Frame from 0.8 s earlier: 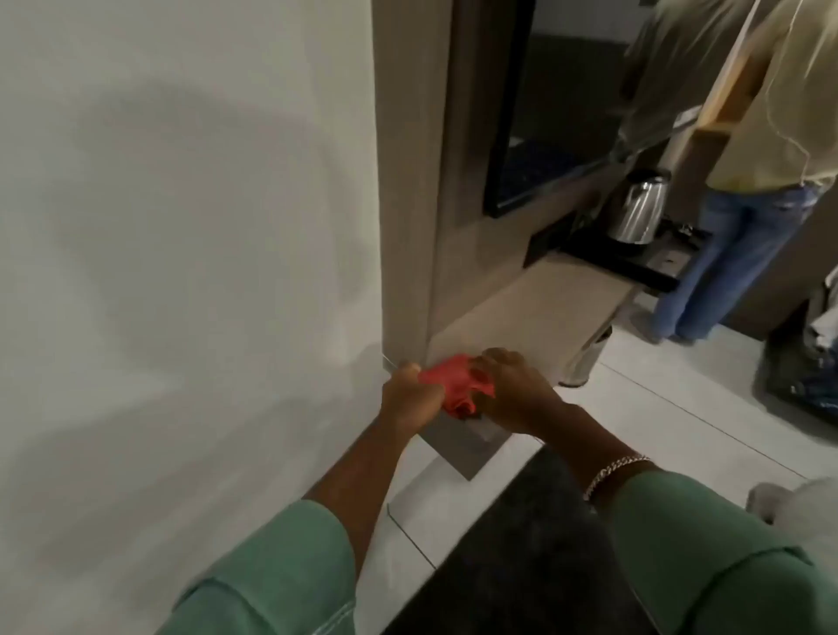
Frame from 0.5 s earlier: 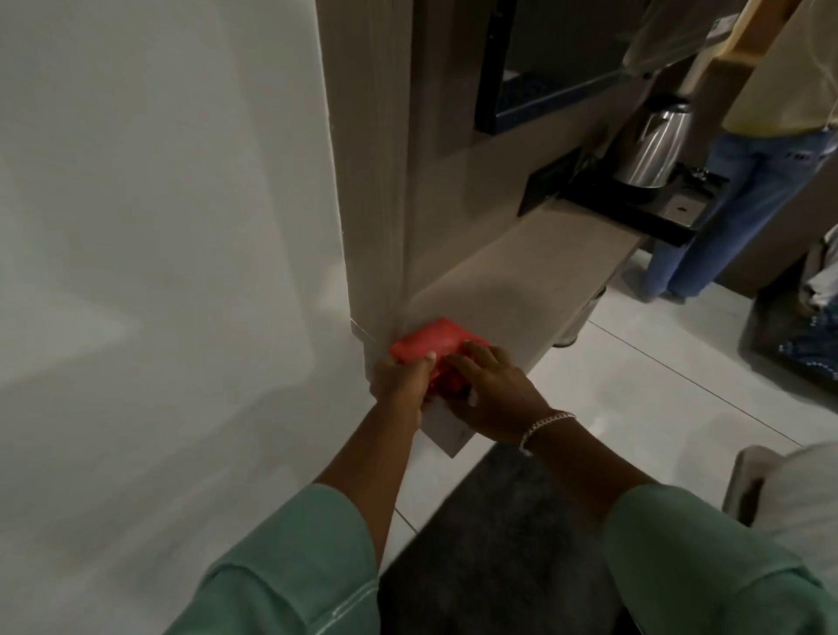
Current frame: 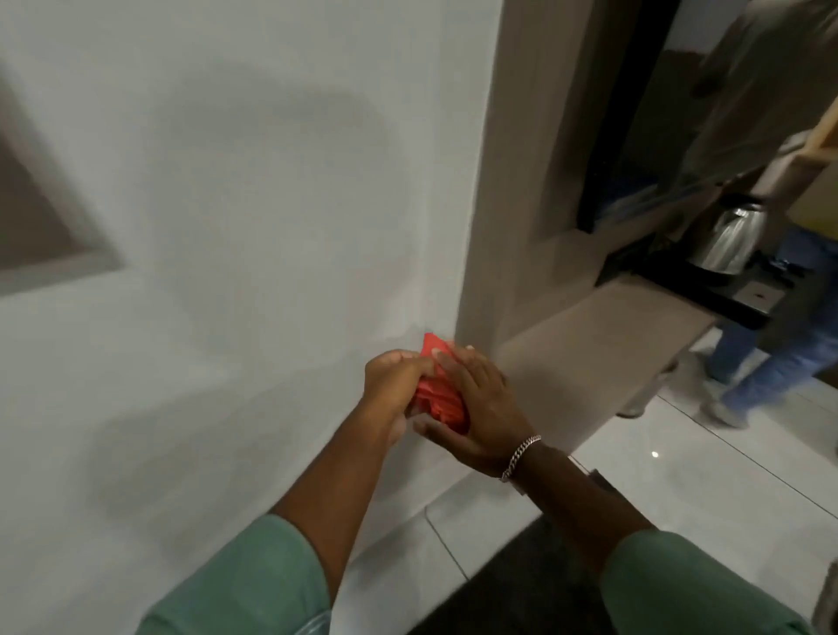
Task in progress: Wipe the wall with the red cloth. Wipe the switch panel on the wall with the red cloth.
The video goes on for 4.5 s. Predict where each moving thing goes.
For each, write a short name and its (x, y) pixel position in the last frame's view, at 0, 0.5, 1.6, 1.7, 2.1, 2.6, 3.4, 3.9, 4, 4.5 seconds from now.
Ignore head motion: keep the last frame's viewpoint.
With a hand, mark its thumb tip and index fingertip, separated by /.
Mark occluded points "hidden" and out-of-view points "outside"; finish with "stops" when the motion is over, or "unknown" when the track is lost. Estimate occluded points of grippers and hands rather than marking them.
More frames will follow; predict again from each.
red cloth: (441, 385) outside outside hidden outside outside outside outside outside hidden
left hand: (435, 372)/(435, 367) outside unknown
right hand: (415, 420)/(436, 349) outside unknown

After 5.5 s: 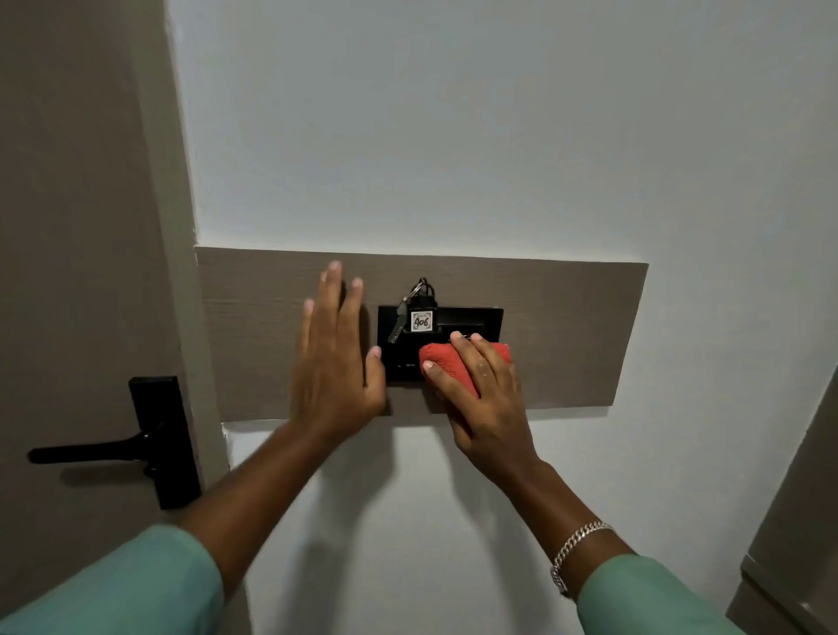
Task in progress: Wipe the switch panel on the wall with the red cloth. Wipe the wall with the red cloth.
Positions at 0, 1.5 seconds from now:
red cloth: (461, 367) outside
left hand: (380, 357)/(357, 292) outside/(831, 614)
right hand: (450, 388)/(439, 349) outside

